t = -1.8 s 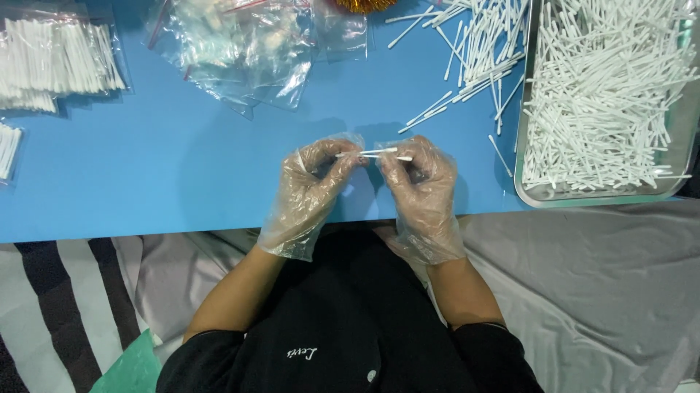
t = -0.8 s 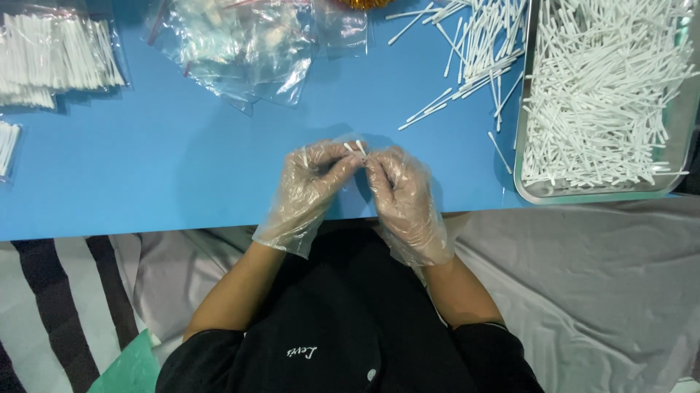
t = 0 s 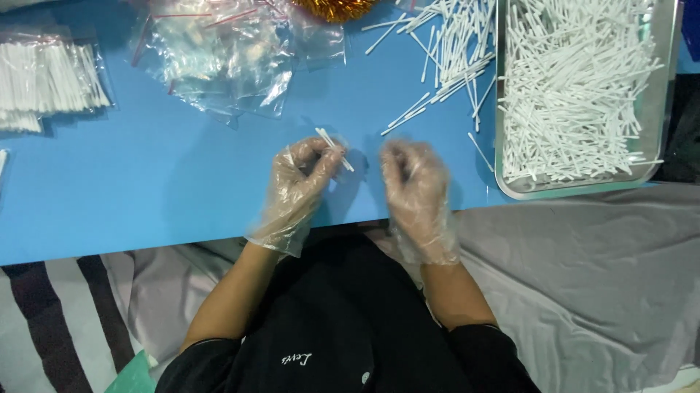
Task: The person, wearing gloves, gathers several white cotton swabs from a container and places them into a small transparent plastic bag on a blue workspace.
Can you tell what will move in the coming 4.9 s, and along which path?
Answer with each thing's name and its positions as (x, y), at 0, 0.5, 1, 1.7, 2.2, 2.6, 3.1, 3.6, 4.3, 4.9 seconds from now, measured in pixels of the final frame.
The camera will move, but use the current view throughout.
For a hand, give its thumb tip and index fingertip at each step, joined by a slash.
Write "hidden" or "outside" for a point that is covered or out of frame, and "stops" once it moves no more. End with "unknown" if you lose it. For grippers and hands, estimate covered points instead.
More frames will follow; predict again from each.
white cotton swab: (408, 109) (413, 110) (418, 112) (351, 145) (342, 149) hidden hidden hidden hidden hidden
white cotton swab: (402, 121) (399, 122) (390, 116) (390, 116) (390, 116) (390, 116) (389, 122) (369, 159) (346, 153) hidden
white cotton swab: hidden hidden hidden (427, 110) (427, 110) (427, 110) (427, 110) (427, 110) (427, 110) (382, 143)
left hand: (345, 151)/(342, 163) (349, 154)/(347, 166) (345, 152)/(347, 165) (346, 153)/(347, 159) (348, 153)/(346, 159) (350, 154)/(348, 162) (334, 146)/(338, 159) (333, 141)/(343, 146) (341, 161)/(351, 160) (337, 158)/(345, 157)
right hand: (386, 150)/(386, 153) (394, 119)/(402, 122) (396, 123)/(398, 125) (370, 143)/(375, 145) (349, 153)/(352, 171) (347, 157)/(353, 170) (382, 121)/(393, 122) (366, 158)/(367, 159) (349, 148)/(353, 165) (378, 166)/(373, 149)

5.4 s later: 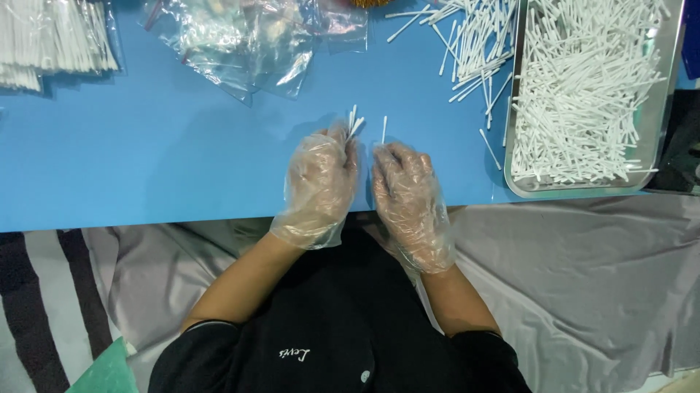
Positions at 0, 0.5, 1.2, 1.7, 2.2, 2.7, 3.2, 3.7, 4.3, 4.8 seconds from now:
small bunch of white cotton swabs: (352, 129) (359, 138) (361, 138) (361, 138) (367, 127) stops
white cotton swab: (384, 140) (372, 141) (371, 140) (366, 138) (363, 134) (363, 134) (363, 134) (363, 134) hidden hidden
white cotton swab: (490, 150) (490, 150) (490, 150) (490, 150) (490, 150) (443, 152) (392, 144) (378, 133) (363, 132) (367, 126)
left hand: (357, 144)/(349, 143) (358, 171)/(346, 167) (357, 183)/(344, 119) (368, 179)/(354, 101) (364, 188)/(343, 108) (360, 183)/(338, 122) (353, 175)/(340, 129) (353, 173)/(339, 133) (346, 166)/(340, 133) (339, 154)/(338, 133)
right hand: (373, 167)/(374, 150) (363, 175)/(365, 153) (364, 172)/(374, 150) (364, 170)/(370, 148) (421, 152)/(441, 131) (393, 171)/(427, 139) (393, 161)/(403, 150) (397, 144)/(396, 142) (373, 147)/(368, 140) (384, 143)/(379, 135)

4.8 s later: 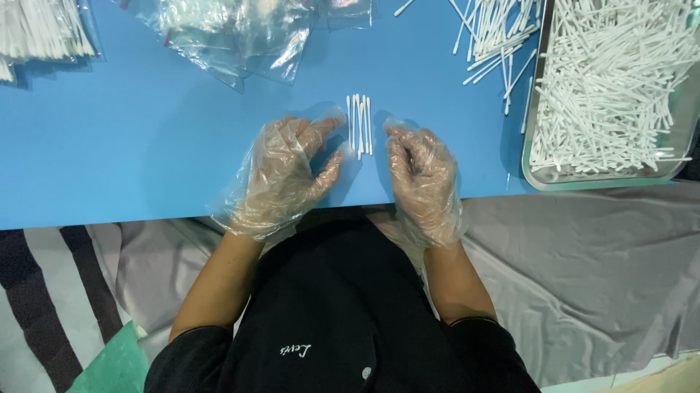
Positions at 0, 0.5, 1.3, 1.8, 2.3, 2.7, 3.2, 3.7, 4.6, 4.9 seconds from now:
left hand: (343, 154)/(341, 130) (323, 184)/(341, 104) (484, 44)/outside (483, 26)/outside (497, 28)/outside outside outside outside outside outside
right hand: (393, 141)/(387, 132) (397, 136)/(391, 128) outside (586, 45)/(595, 32) outside outside/(519, 7) outside/(497, 22) outside/(501, 31) outside outside/(492, 11)

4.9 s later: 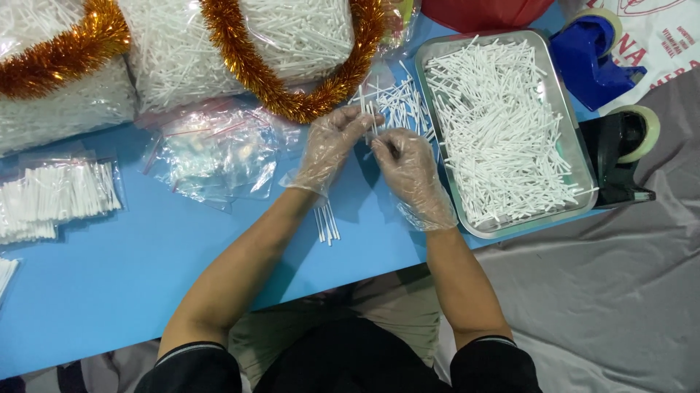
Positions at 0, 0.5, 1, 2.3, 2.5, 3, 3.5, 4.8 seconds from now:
small bunch of white cotton swabs: (370, 118) (372, 118) (380, 126) (367, 110) (384, 120) (388, 125) (394, 126) (383, 114)
left hand: (372, 118)/(372, 111) (379, 116)/(383, 117) (388, 129)/(389, 136) (373, 113)/(381, 116) (385, 122)/(389, 130) (402, 128)/(403, 134) (388, 134)/(397, 138) (397, 117)/(398, 121)
right hand: (370, 141)/(375, 147) (374, 142)/(377, 159) (376, 146)/(384, 168) (397, 130)/(394, 136) (394, 129)/(391, 137) (391, 129)/(394, 135) (419, 120)/(408, 104) (387, 132)/(387, 150)

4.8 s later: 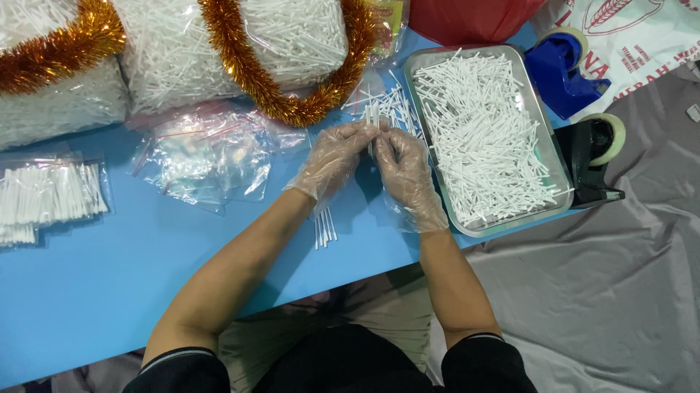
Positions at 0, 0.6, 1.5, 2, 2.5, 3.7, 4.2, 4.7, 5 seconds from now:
small bunch of white cotton swabs: (325, 226) (325, 226) (325, 226) (325, 226) (318, 217) (309, 216) stops
small bunch of white cotton swabs: (373, 121) (376, 120) (357, 172) (334, 209) (318, 212) stops
small bunch of white cotton swabs: hidden hidden hidden hidden hidden hidden (401, 132) (372, 116) (349, 100)
left hand: (387, 123)/(388, 128) (387, 120)/(388, 128) (353, 133)/(358, 116) (297, 193)/(291, 199) (307, 221)/(297, 227) (309, 204)/(300, 209) (303, 198)/(299, 201) (337, 118)/(342, 98) (343, 114)/(361, 101)
right hand: (377, 139)/(376, 155) (380, 132)/(378, 148) (361, 187)/(359, 196) (342, 218)/(354, 220) (328, 216)/(335, 210) (385, 132)/(406, 132) (397, 135)/(403, 144) (372, 119)/(373, 133) (350, 113)/(357, 128)

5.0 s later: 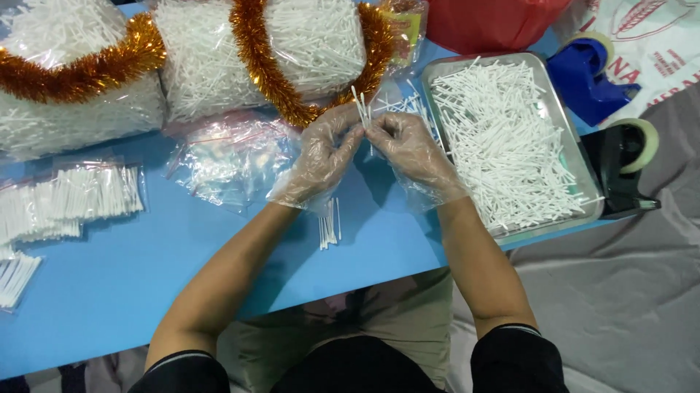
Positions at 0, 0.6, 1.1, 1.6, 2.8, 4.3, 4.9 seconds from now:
small bunch of white cotton swabs: (364, 115) (362, 121) (363, 126) (361, 128) (353, 125) (353, 123) (334, 112)
left hand: (358, 127)/(375, 115) (350, 127)/(357, 123) (342, 124)/(345, 128) (353, 132)/(347, 147) (361, 131)/(358, 136) (358, 131)/(367, 132) (339, 113)/(350, 117)
right hand: (365, 127)/(372, 141) (363, 134)/(369, 152) (367, 130)/(374, 147) (367, 132)/(365, 147) (360, 141)/(358, 148) (354, 148)/(357, 160) (345, 157)/(351, 163)

